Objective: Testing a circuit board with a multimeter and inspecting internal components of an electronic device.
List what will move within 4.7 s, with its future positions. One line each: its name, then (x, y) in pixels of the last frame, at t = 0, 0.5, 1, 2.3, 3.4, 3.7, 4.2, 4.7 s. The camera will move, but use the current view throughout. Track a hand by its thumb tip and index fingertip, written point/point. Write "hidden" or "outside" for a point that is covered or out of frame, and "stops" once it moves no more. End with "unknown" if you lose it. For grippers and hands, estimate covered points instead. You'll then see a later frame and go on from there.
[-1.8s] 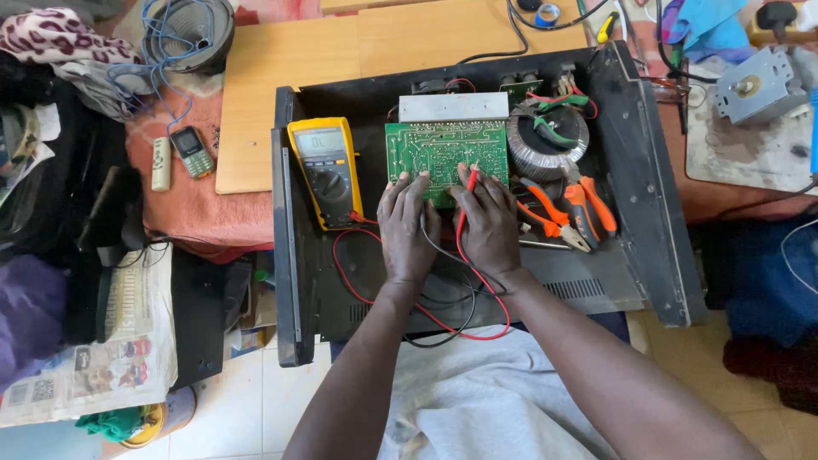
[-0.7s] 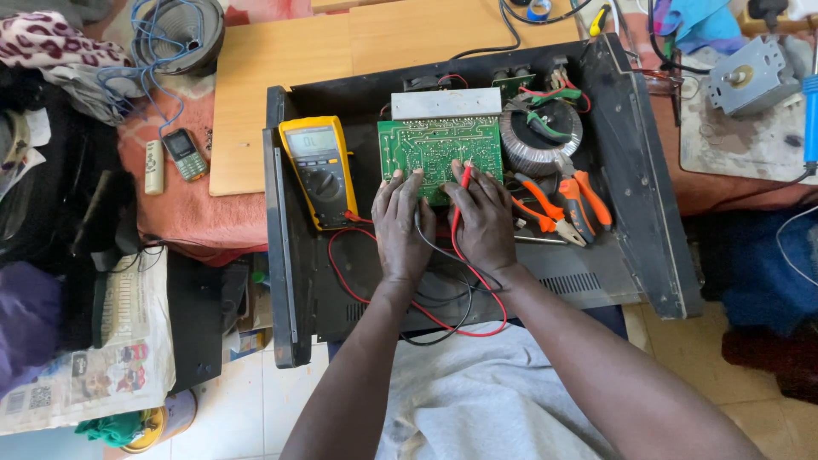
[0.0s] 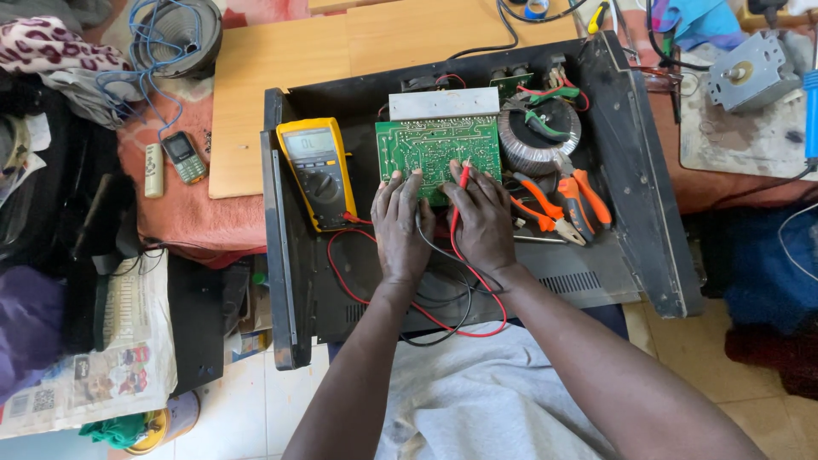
red multimeter probe: (464, 179) (464, 179) (464, 179) (484, 150) (472, 159) (476, 166) (519, 174) (513, 177)
black multimeter probe: (418, 210) (419, 211) (419, 209) (419, 172) (417, 174) (408, 170) (405, 180) (386, 201)
left hand: (423, 201)/(420, 173) (424, 199)/(419, 170) (424, 199)/(419, 171) (425, 164)/(420, 144) (424, 166)/(421, 158) (415, 160)/(412, 155) (411, 173)/(405, 166) (390, 194)/(382, 191)
right hand: (452, 198)/(440, 185) (451, 199)/(439, 186) (453, 200)/(440, 186) (479, 147)/(482, 143) (463, 151)/(468, 147) (467, 160)/(472, 154) (513, 168)/(517, 168) (509, 172)/(511, 171)

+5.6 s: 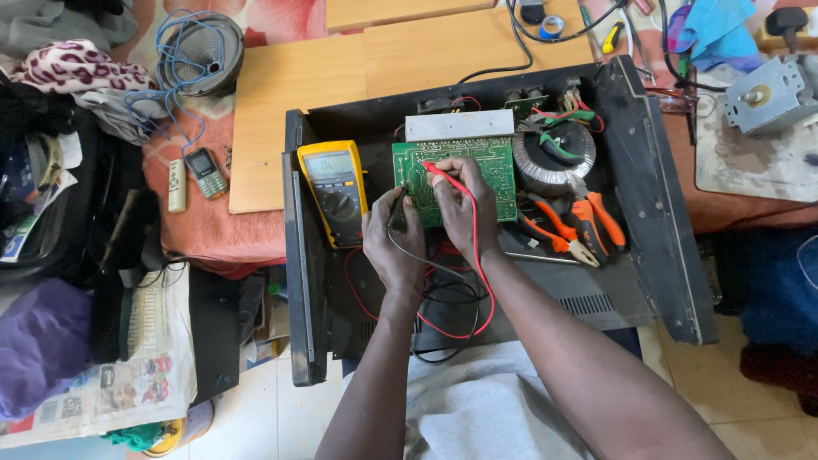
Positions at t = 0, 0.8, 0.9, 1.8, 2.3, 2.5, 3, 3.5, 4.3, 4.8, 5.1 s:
red multimeter probe: (441, 175) (434, 173) (434, 173) (433, 173) (432, 166) stops

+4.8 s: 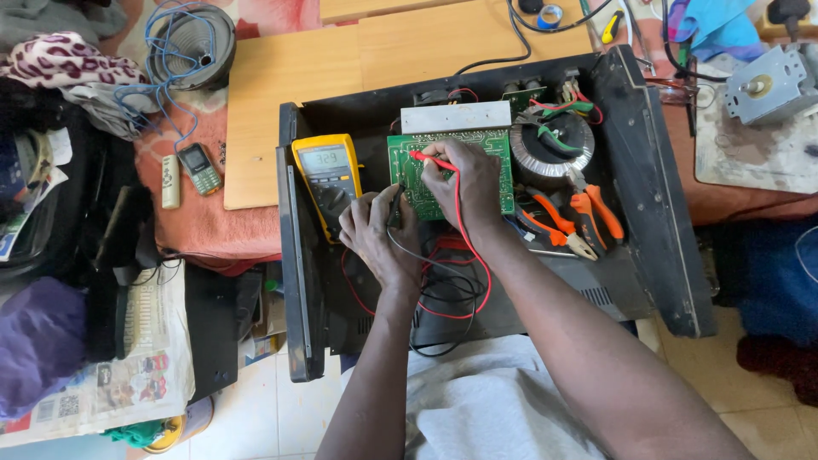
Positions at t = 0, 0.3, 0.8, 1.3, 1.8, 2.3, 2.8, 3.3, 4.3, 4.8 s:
red multimeter probe: (427, 158) (425, 157) (423, 155) (423, 156) (426, 160) (447, 186) (433, 192) (431, 191) (430, 198) (431, 200)
black multimeter probe: (395, 203) (387, 208) (382, 204) (380, 201) (380, 199) (385, 208) (384, 202) (386, 203) (385, 220) (387, 220)
left hand: (402, 202)/(397, 190) (394, 199)/(390, 188) (392, 192)/(386, 184) (389, 187)/(381, 181) (390, 186)/(383, 179) (394, 193)/(387, 187) (392, 189)/(385, 183) (392, 189)/(383, 182) (395, 207)/(388, 202) (396, 209)/(389, 204)
right hand: (424, 164)/(425, 153) (424, 162)/(423, 153) (421, 160)/(419, 151) (423, 160)/(421, 150) (426, 163)/(421, 152) (448, 189)/(445, 178) (429, 195)/(425, 182) (427, 193)/(422, 180) (431, 205)/(426, 192) (431, 206)/(427, 192)

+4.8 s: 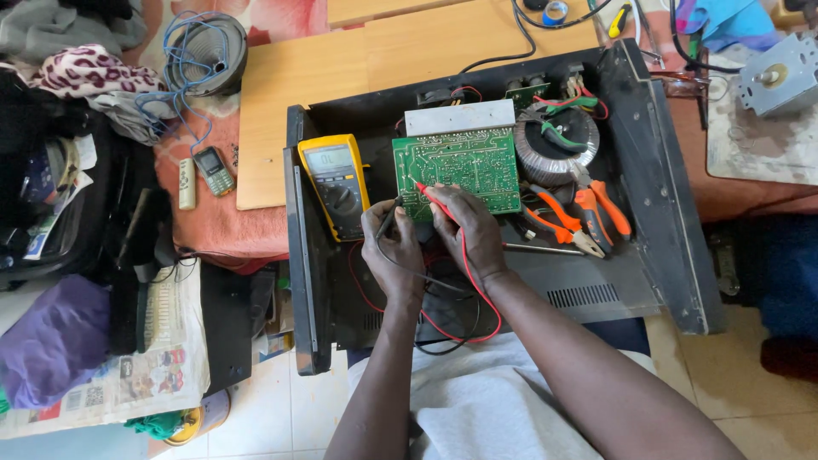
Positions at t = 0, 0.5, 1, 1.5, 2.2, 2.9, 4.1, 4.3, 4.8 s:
red multimeter probe: (432, 198) (433, 198) (432, 199) (442, 197) (514, 181) stops
black multimeter probe: (389, 218) (391, 217) (391, 220) (401, 211) (447, 209) (464, 224) stops
left hand: (397, 207)/(390, 202) (397, 207)/(390, 205) (399, 209)/(392, 203) (408, 196)/(403, 186) (451, 192)/(449, 164) (469, 212)/(467, 185) (471, 216)/(467, 189) stops
right hand: (431, 204)/(427, 190) (433, 205)/(429, 191) (434, 206)/(430, 194) (440, 208)/(436, 191) (496, 205)/(497, 177) stops

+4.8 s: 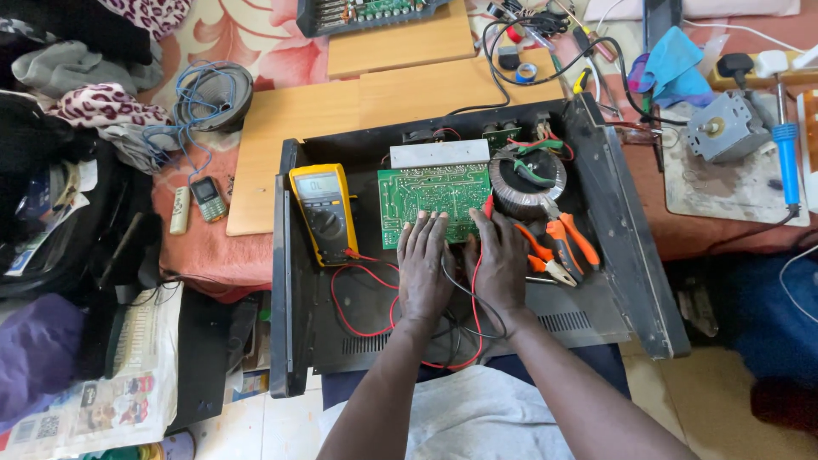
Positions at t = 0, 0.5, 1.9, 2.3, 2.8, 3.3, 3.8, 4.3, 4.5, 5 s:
red multimeter probe: (488, 210) (492, 207) (474, 218) (486, 213) (500, 212) (499, 209) (435, 266) (397, 261) (393, 257) (395, 252)
black multimeter probe: (442, 250) (445, 251) (404, 233) (406, 233) (374, 234) (372, 232) (414, 232) (366, 240) stops
left hand: (445, 243)/(446, 215) (447, 245)/(445, 215) (427, 247)/(420, 234) (428, 249)/(422, 235) (402, 243)/(390, 234) (404, 242)/(394, 236) (431, 257)/(429, 235) (392, 259)/(389, 241) (390, 254)/(387, 237) (391, 246)/(391, 236)
right hand: (473, 236)/(470, 208) (472, 232)/(475, 205) (462, 238)/(454, 220) (463, 240)/(463, 211) (467, 243)/(482, 207) (474, 232)/(484, 204) (446, 256)/(432, 246) (425, 168)/(418, 148) (430, 162)/(425, 144) (486, 158)/(463, 143)

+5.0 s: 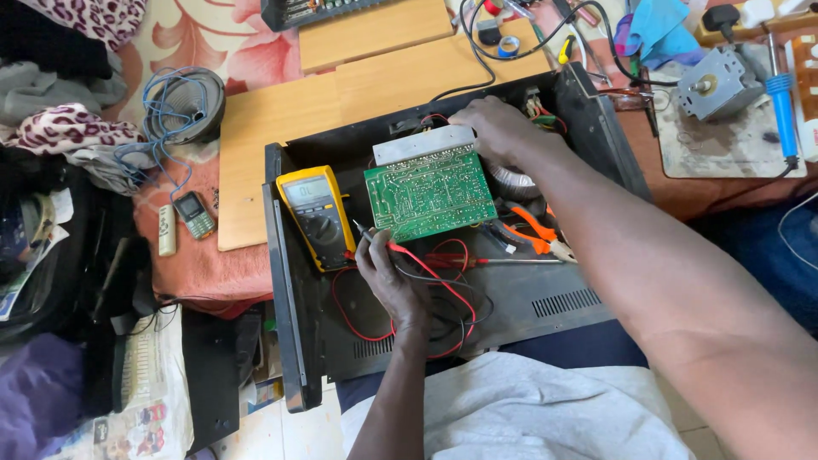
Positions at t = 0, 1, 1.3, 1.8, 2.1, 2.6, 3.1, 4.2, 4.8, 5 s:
green circuit board with heatsink: (429, 184) (411, 169) (409, 168) (394, 164) (403, 165) (416, 162) (410, 166) (419, 161) stops
red multimeter probe: (397, 249) (392, 250) (389, 252) (388, 255) (389, 254) (396, 250) (399, 246) (389, 239) (462, 235) (464, 235)
black multimeter probe: (366, 235) (375, 238) (376, 241) (376, 241) (376, 242) (376, 242) (379, 238) (389, 224) (417, 246) (420, 247)
left hand: (393, 243)/(392, 233) (395, 240)/(394, 232) (388, 242)/(389, 231) (390, 243)/(388, 233) (389, 243)/(388, 235) (396, 241)/(394, 234) (397, 239)/(395, 233) (396, 233)/(386, 218) (428, 236)/(423, 223) (430, 236)/(428, 228)
right hand: (479, 140)/(452, 127) (431, 107)/(417, 85) (460, 139)/(418, 82) (403, 119)/(408, 91) (387, 126)/(385, 90) (377, 129)/(365, 116) (362, 132)/(359, 129) (407, 237)/(393, 221) (449, 236)/(453, 228) (448, 232)/(453, 225)

